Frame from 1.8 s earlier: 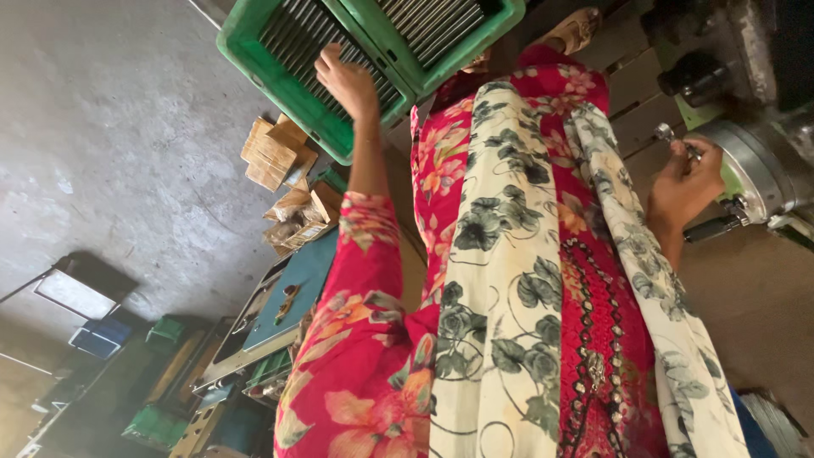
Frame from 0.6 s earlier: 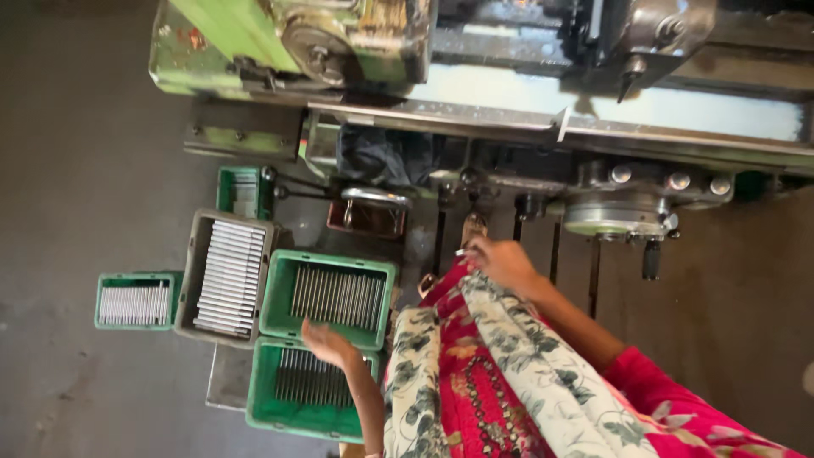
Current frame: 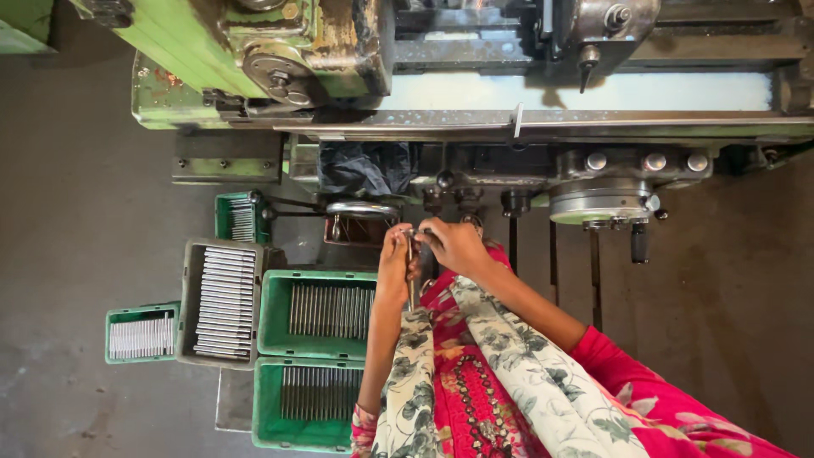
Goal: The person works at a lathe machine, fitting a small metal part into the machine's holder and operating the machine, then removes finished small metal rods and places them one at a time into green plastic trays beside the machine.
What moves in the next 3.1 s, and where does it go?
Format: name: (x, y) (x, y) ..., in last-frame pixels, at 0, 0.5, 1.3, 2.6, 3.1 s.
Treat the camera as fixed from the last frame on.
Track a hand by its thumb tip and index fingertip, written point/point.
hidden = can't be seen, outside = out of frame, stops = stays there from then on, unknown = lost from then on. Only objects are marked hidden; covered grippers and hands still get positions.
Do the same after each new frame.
steel rod: (411, 274) (415, 273) (406, 301) (420, 225) (458, 117)
metal lathe dog clamp: (417, 233) (438, 262) (405, 259) (445, 176) (476, 82)
left hand: (400, 233)/(407, 229) (432, 263)/(434, 248) (403, 255)/(404, 255) (459, 180)/(453, 177) (484, 96)/(480, 108)
right hand: (420, 237)/(426, 228) (443, 256)/(447, 273) (419, 260)/(417, 251) (481, 197)/(471, 178) (513, 78)/(532, 70)

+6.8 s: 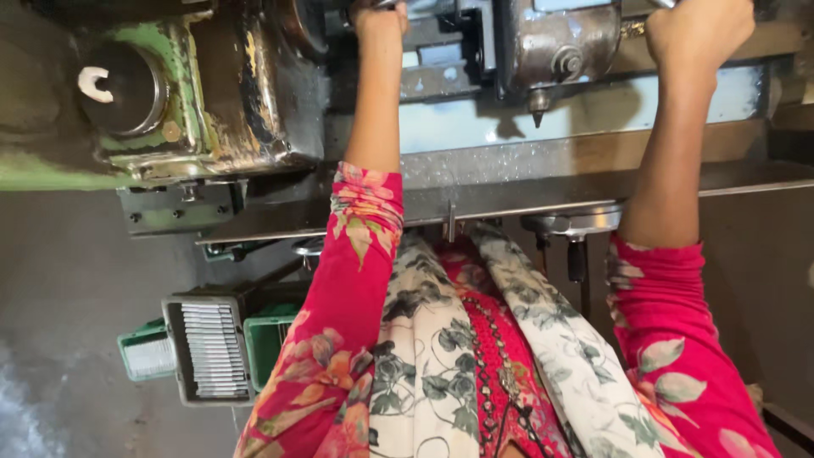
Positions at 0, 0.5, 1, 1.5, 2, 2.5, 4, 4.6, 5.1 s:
steel rod: hidden hidden hidden (271, 405) (292, 338) (288, 385) (310, 420) (306, 447) (320, 450)
metal lathe dog clamp: hidden hidden hidden (239, 409) (262, 302) hidden (292, 376) (294, 398) (314, 410)
flat metal snap gauge: (450, 221) (450, 221) (450, 221) (463, 219) (487, 209) (340, 384) (386, 367) (356, 383) (380, 373)

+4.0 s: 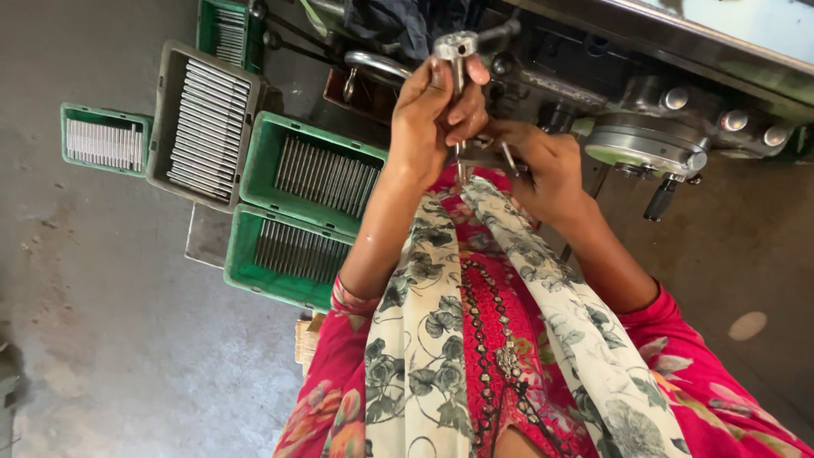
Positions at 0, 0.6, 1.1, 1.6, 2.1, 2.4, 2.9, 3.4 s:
steel rod: (459, 112) (450, 131) (464, 138) (443, 143) (263, 145) (323, 177) (398, 121) (404, 134)
metal lathe dog clamp: (462, 43) (466, 59) (482, 82) (457, 91) (239, 120) (306, 155) (401, 116) (406, 131)
flat metal snap gauge: (486, 158) (467, 144) (475, 163) (463, 155) (728, 33) (685, 25) (682, 33) (682, 33)
left hand: (432, 59)/(473, 77) (435, 73)/(478, 90) (453, 105)/(505, 112) (462, 115)/(468, 105) (262, 110)/(264, 115) (319, 138)/(324, 150) (422, 105)/(410, 128) (432, 115)/(418, 140)
right hand: (510, 152)/(509, 143) (480, 144)/(486, 131) (480, 162)/(491, 155) (475, 162)/(468, 133) (707, 32)/(718, 39) (680, 19)/(708, 18) (453, 129)/(455, 132) (461, 111)/(454, 122)

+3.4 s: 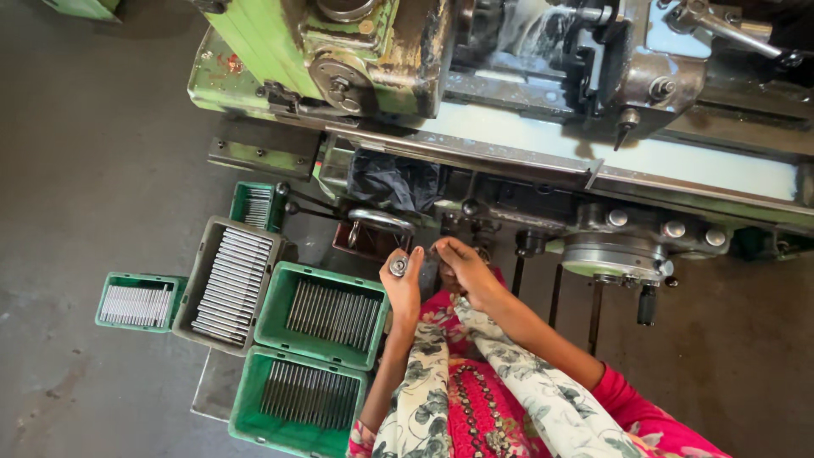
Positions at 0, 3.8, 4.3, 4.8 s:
metal lathe dog clamp: (399, 265) (533, 287) (437, 235) (439, 259)
right hand: (442, 245)/(438, 254) (540, 284)/(544, 280) (453, 235)/(457, 233) (455, 263)/(462, 257)

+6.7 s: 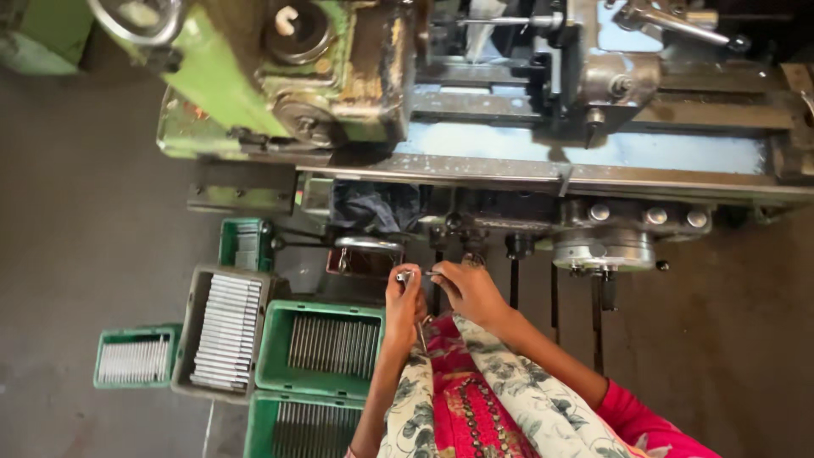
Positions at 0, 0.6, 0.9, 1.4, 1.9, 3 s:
steel rod: (416, 318) (434, 263) (451, 205) (479, 160) (486, 171) (502, 145)
metal lathe dog clamp: (411, 276) (441, 220) (458, 192) (493, 142) (505, 128) (505, 94)
left hand: (417, 270)/(415, 269) (448, 222)/(447, 217) (482, 200)/(471, 194) (522, 151)/(503, 146) (528, 136)/(513, 137) (525, 102)/(508, 132)
right hand: (438, 278)/(440, 269) (476, 243)/(472, 223) (498, 217)/(493, 202) (521, 168)/(528, 151) (533, 162)/(548, 141) (534, 104)/(573, 82)

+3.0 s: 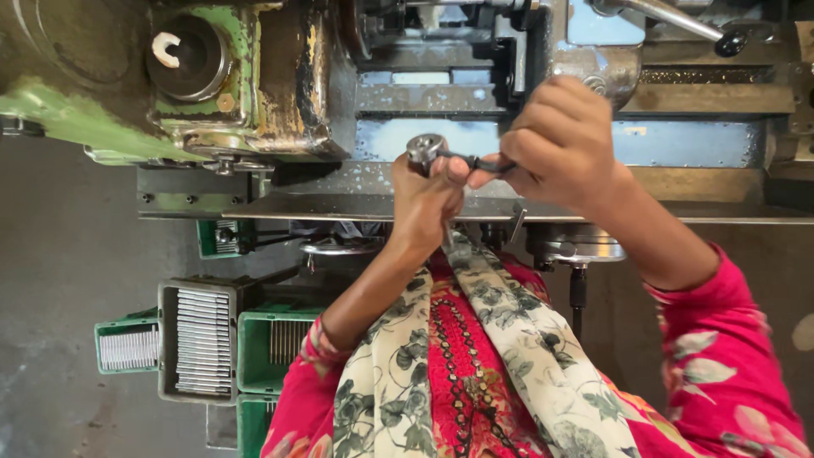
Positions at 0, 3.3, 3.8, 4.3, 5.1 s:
steel rod: (439, 3) hidden hidden (417, 81) (260, 302)
metal lathe dog clamp: hidden hidden hidden (408, 46) (257, 299)
tailstock lever with black knob: (674, 18) (694, 54) hidden hidden hidden
right hand: (467, 173)/(512, 147) (709, 52)/(708, 48) unknown

